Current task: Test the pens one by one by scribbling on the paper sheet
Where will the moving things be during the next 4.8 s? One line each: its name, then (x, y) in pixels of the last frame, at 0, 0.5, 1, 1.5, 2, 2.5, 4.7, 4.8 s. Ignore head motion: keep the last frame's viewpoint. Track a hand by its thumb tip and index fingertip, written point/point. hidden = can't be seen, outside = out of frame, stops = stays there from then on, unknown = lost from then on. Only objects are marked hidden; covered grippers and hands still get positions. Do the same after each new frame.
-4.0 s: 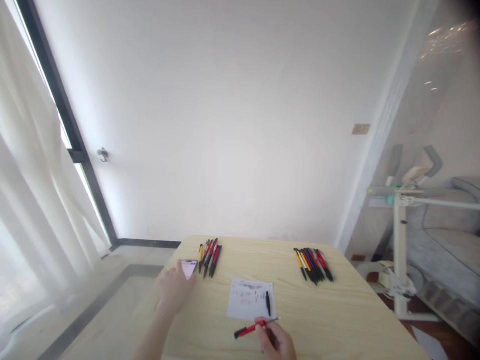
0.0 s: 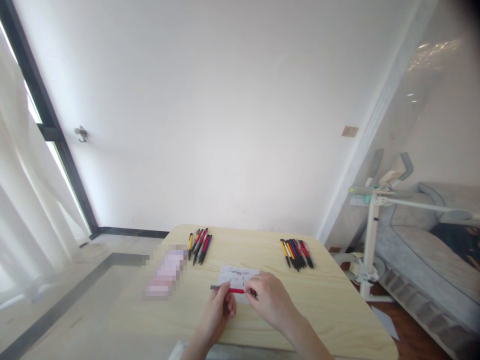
left hand: (230, 282)/(226, 300) (232, 284)/(229, 301) (234, 286)/(234, 308) (233, 285)/(235, 308) (233, 285)/(233, 306) (233, 284)/(232, 305) stops

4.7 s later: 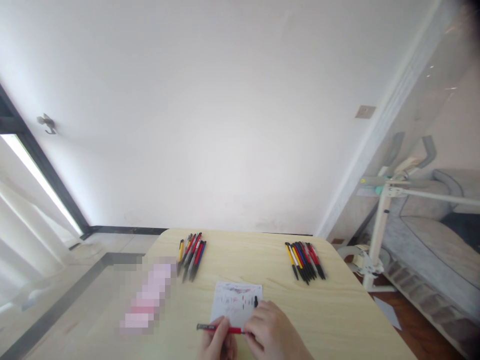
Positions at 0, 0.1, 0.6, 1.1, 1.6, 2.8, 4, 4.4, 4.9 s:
thin ink refill: hidden hidden hidden hidden hidden (252, 337) (267, 334) (267, 322) (258, 307)
right hand: (248, 333)/(250, 342) (248, 333)/(251, 344) (251, 339)/(252, 352) (248, 339)/(249, 352) (252, 337)/(254, 350) (266, 338)/(268, 350) (272, 335)/(277, 350) (274, 326)/(276, 338) (267, 315)/(263, 324)

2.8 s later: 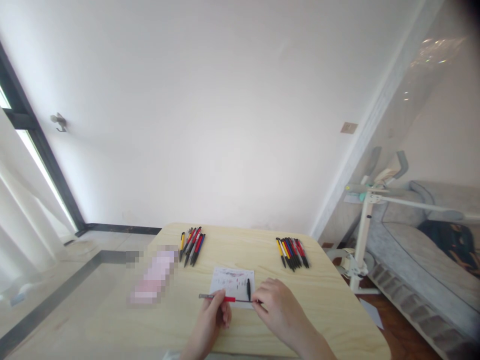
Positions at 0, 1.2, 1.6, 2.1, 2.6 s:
thin ink refill: (245, 301) (257, 299) (257, 291) (250, 281) (247, 277)
right hand: (256, 301)/(257, 310) (261, 298)/(264, 310) (262, 293)/(264, 302) (257, 287)/(254, 293) (254, 286)/(247, 285)

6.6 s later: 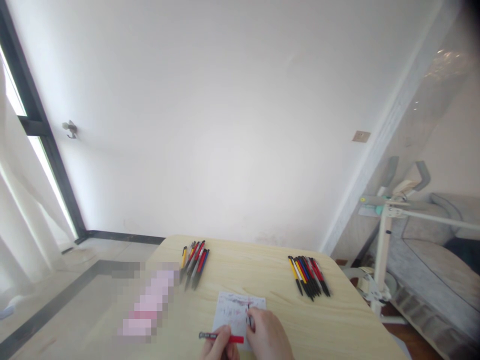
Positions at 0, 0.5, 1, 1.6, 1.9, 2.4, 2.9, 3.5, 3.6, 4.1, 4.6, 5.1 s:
red pen barrel with dark clip: hidden hidden (222, 336) (224, 337) (224, 337) (224, 338) (225, 337) (225, 335) (226, 336) (226, 337) (240, 325) (241, 325)
thin ink refill: (249, 315) (251, 313) (265, 326) stops
right hand: (255, 327)/(248, 326) (255, 327)/(247, 328) (270, 320)/(262, 319) (273, 326)/(267, 316) (274, 328)/(267, 318) (274, 328)/(267, 319) (275, 328)/(267, 318) (277, 325)/(270, 315) (275, 330)/(268, 317) (243, 347)/(238, 338) (257, 337)/(251, 330) (256, 337)/(251, 329)

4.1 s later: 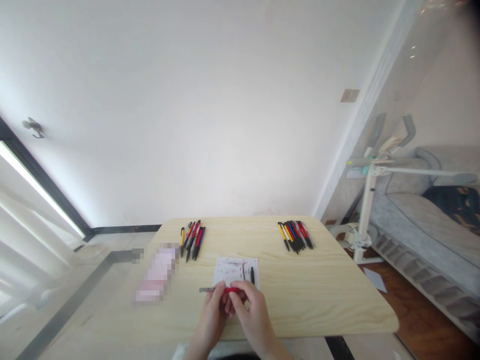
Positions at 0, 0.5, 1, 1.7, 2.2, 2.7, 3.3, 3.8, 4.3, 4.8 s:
red pen barrel with dark clip: (220, 290) (231, 280) (232, 280) (232, 280) (232, 280) (232, 283) (211, 276) (205, 275) (207, 278) (208, 278)
left hand: (223, 282)/(224, 301) (225, 284)/(228, 274) (222, 282)/(216, 272) (222, 281)/(217, 273) (222, 281)/(218, 277) (223, 282)/(218, 280) (207, 276)/(201, 278) (197, 274)/(190, 275) stops
right hand: (233, 294)/(229, 289) (245, 286)/(241, 282) (245, 286)/(241, 282) (244, 287)/(240, 284) (244, 287)/(240, 283) (241, 287)/(237, 283) (234, 292)/(233, 282) (224, 286)/(222, 277) stops

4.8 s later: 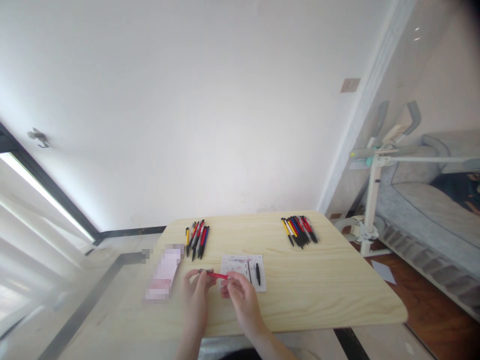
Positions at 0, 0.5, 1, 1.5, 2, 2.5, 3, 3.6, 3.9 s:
left hand: (206, 272)/(200, 272) (205, 272)/(200, 270) (208, 273)/(203, 263) (212, 274)/(204, 262) (210, 275)/(202, 264) stops
right hand: (229, 282)/(227, 277) (222, 285)/(222, 283) (221, 286)/(221, 285) (220, 287)/(219, 287) (219, 289)/(218, 289) (220, 290)/(219, 289) (221, 291)/(220, 293) (220, 299)/(218, 300) (221, 302)/(218, 303)

